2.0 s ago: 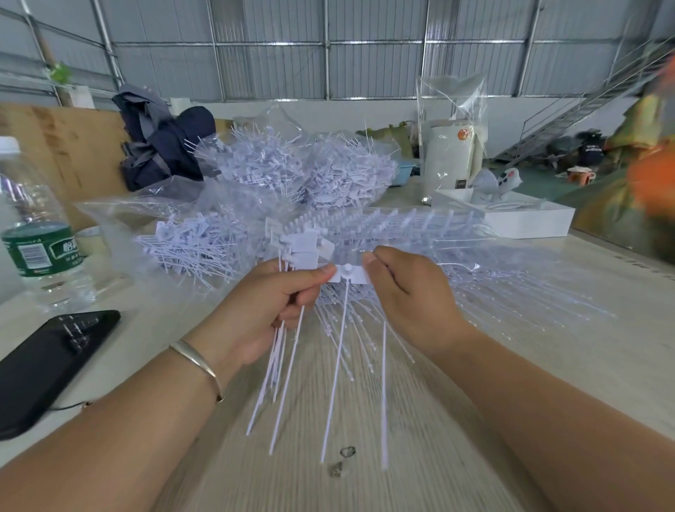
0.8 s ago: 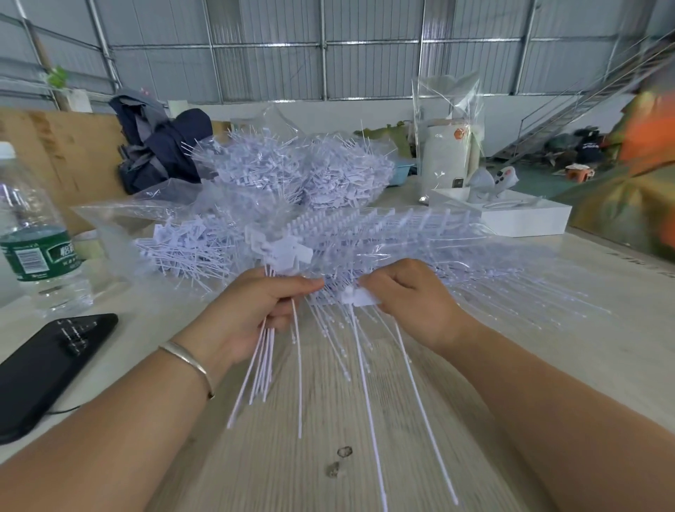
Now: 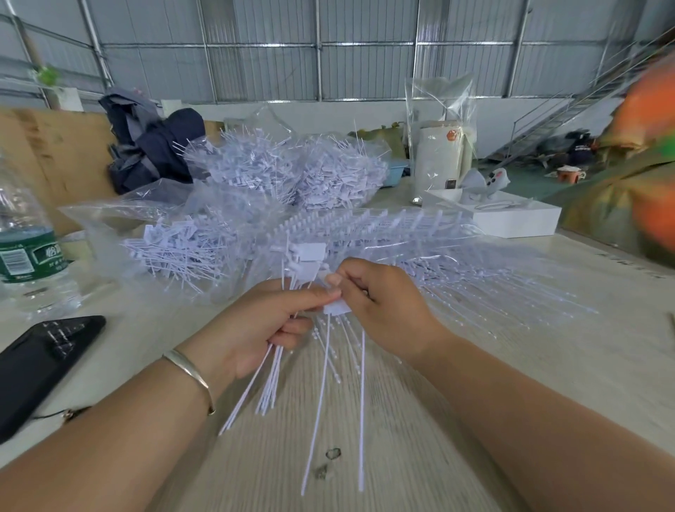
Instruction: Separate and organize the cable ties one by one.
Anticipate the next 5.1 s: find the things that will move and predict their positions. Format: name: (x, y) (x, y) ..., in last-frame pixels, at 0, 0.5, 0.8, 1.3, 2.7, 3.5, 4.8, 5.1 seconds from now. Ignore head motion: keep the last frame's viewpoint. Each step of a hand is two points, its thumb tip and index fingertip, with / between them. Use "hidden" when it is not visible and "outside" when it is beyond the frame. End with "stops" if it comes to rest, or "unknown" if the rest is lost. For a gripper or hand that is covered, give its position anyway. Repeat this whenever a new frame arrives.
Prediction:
bunch of white cable ties: (287, 315) (281, 315) (284, 315) (287, 315) (280, 312) (305, 312) (289, 274) (302, 240)
short strip of white cable ties: (344, 320) (329, 315) (332, 311) (329, 311) (381, 286) (356, 284) hidden hidden
left hand: (345, 294)/(334, 291) (315, 295)/(319, 297) (317, 292)/(324, 295) (326, 293)/(324, 296) (320, 317)/(309, 297) (331, 267)/(359, 291) (321, 247)/(327, 270) (239, 228)/(257, 262)
right hand: (332, 272)/(347, 297) (320, 279)/(340, 287) (323, 270)/(334, 281) (325, 272)/(345, 288) (336, 262)/(377, 295) (337, 253)/(361, 251) (307, 301)/(329, 328) (311, 257)/(334, 289)

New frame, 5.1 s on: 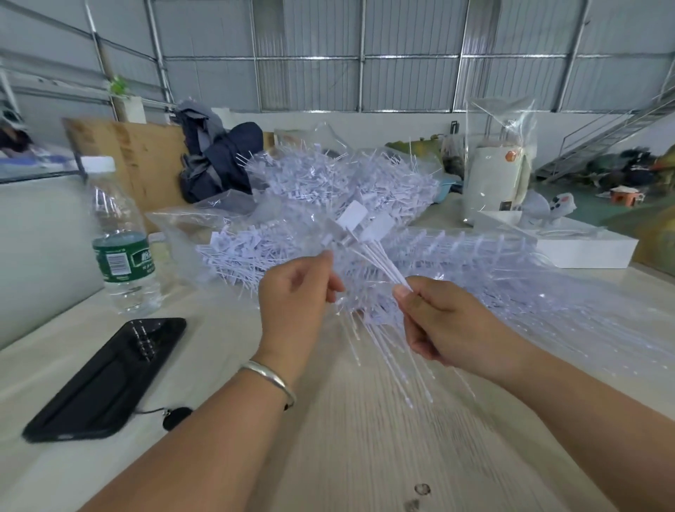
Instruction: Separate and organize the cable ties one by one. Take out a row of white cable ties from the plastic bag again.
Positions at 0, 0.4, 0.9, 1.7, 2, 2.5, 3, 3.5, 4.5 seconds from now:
bunch of white cable ties: (388, 266) (279, 198) (243, 250) hidden hidden hidden hidden hidden hidden
clear plastic bag of cable tie rows: (475, 277) (475, 277) (475, 277) (475, 277) (475, 277) (465, 275) (462, 270) (464, 271) (473, 274)
left hand: (328, 250)/(344, 285) (256, 261)/(276, 275) (259, 267)/(271, 282) (363, 303)/(355, 268) (344, 316)/(347, 310) (334, 269)/(329, 296) (336, 259)/(343, 303) (351, 271)/(360, 310) (390, 294)/(390, 274)
right hand: (396, 283)/(419, 318) (280, 207)/(305, 234) (249, 267)/(262, 241) (436, 294)/(407, 310) (442, 324)/(420, 311) (425, 300)/(399, 287) (408, 307)/(402, 288) (407, 314)/(399, 283) (412, 325)/(413, 314)

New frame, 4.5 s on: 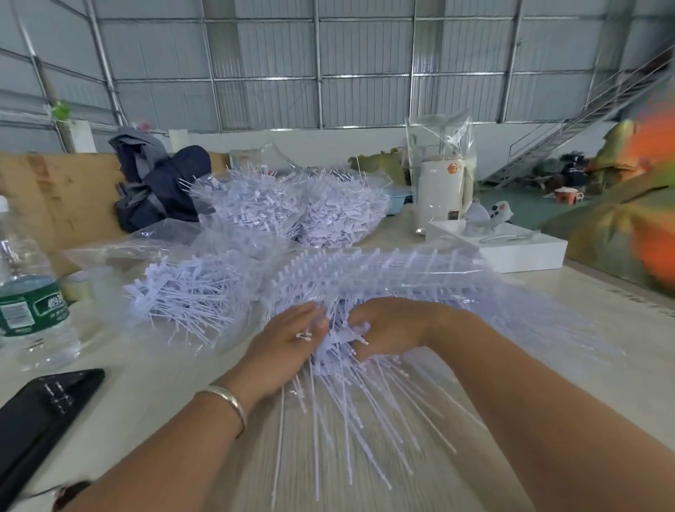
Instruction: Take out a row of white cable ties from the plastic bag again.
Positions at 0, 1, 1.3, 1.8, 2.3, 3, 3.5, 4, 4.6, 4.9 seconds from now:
long row of white cable ties: (369, 343) (417, 332) (437, 268) (419, 322) (428, 314) (423, 320) (435, 318) (443, 334) (436, 338) (454, 327)
left hand: (327, 319)/(329, 298) (337, 352)/(341, 323) (268, 276)/(299, 274) (307, 321)/(306, 330) (311, 321)/(315, 327) (308, 325)/(314, 308) (334, 316)/(332, 318) (315, 318)/(309, 320) (325, 347)/(319, 347) (320, 325)/(309, 326)
right hand: (351, 351)/(353, 338) (354, 335)/(390, 280) (382, 263)/(377, 239) (364, 323)/(361, 316) (345, 307)/(387, 310) (346, 304)/(386, 322) (347, 317)/(391, 312) (365, 299)/(393, 327) (365, 324)/(365, 330) (385, 308)/(382, 331)

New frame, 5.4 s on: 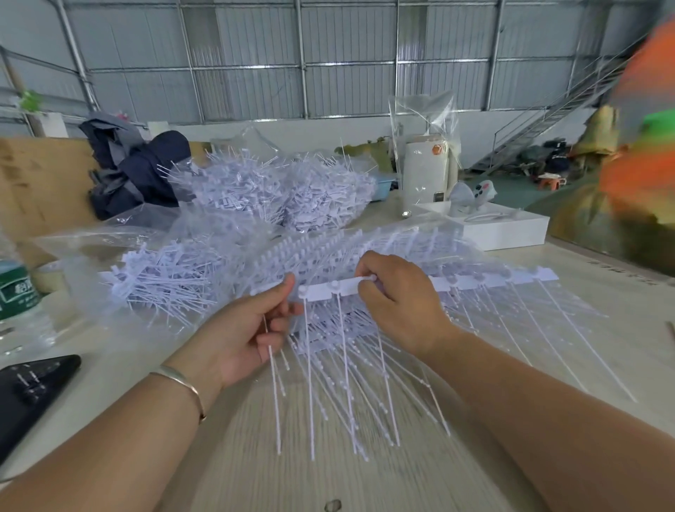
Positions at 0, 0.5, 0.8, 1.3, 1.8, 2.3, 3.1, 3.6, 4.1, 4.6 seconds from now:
long row of white cable ties: (432, 296) (427, 294) (429, 298) (429, 308) (421, 310) (429, 300) (417, 298) (423, 299) (426, 310) (424, 306)
bunch of white cable ties: (268, 336) (268, 329) (269, 328) (274, 331) (274, 338) (281, 331) (275, 331) (275, 331) (278, 330) (281, 336)
left hand: (299, 283)/(288, 306) (313, 306)/(308, 306) (310, 298)/(306, 307) (317, 308)/(309, 314) (322, 327)/(308, 322) (316, 313)/(293, 307) (326, 309)/(318, 308) (315, 306)/(300, 309) (319, 306)/(308, 307) (327, 325)/(319, 326)
right hand: (364, 276)/(365, 288) (353, 275)/(360, 289) (355, 278)/(355, 293) (335, 272)/(346, 307) (320, 293)/(362, 329) (360, 290)/(351, 295) (333, 293)/(322, 287) (328, 277)/(353, 291) (336, 282)/(370, 314) (341, 304)/(379, 322)

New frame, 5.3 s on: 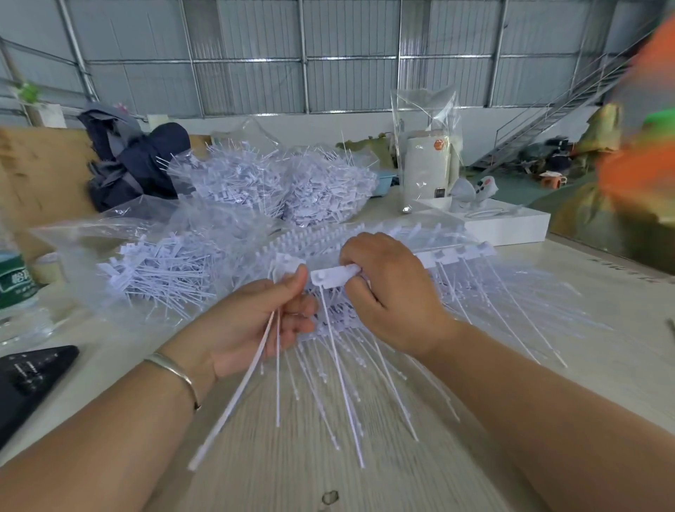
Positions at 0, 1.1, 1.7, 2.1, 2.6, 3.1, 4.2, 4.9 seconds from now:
long row of white cable ties: (413, 279) (407, 307) (413, 309) (415, 305) (399, 310) (399, 310) (399, 308) (393, 326)
bunch of white cable ties: (274, 319) (265, 325) (268, 325) (269, 337) (265, 328) (271, 328) (270, 325) (265, 338)
left hand: (309, 273)/(302, 289) (315, 286)/(309, 301) (317, 297)/(299, 302) (313, 338)/(301, 326) (317, 300)/(302, 308) (323, 303)/(316, 310) (323, 294)/(314, 305) (324, 335)/(305, 341)
right hand: (356, 272)/(354, 276) (325, 291)/(380, 301) (343, 293)/(377, 313) (343, 305)/(380, 311) (317, 300)/(332, 305) (338, 299)/(329, 292) (337, 289)/(346, 299) (330, 316)/(339, 329)

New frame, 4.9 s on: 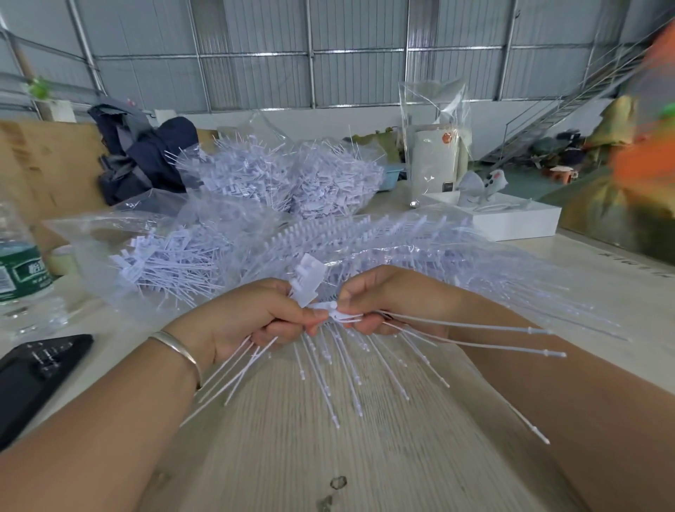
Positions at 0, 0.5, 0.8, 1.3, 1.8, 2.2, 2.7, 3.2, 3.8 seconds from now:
long row of white cable ties: (401, 317) (400, 288) (400, 282) (389, 299) (392, 298) (402, 290) (400, 300) (391, 307) (387, 299)
bunch of white cable ties: (274, 327) (268, 307) (278, 299) (286, 310) (285, 312) (292, 306) (294, 301) (290, 311) (288, 311)
left hand: (332, 326)/(313, 331) (314, 289)/(294, 287) (315, 260)/(316, 280) (331, 252)/(328, 281) (338, 282)/(335, 295) (329, 271)/(322, 280) (323, 250)/(321, 271) (336, 284)/(323, 292) (331, 279)/(333, 287)
right hand: (338, 307)/(347, 319) (349, 265)/(355, 282) (357, 257)/(361, 263) (335, 276)/(344, 289) (348, 262)/(355, 286) (372, 265)/(362, 270) (344, 275)/(328, 251) (320, 304)/(332, 264) (339, 264)/(351, 288)

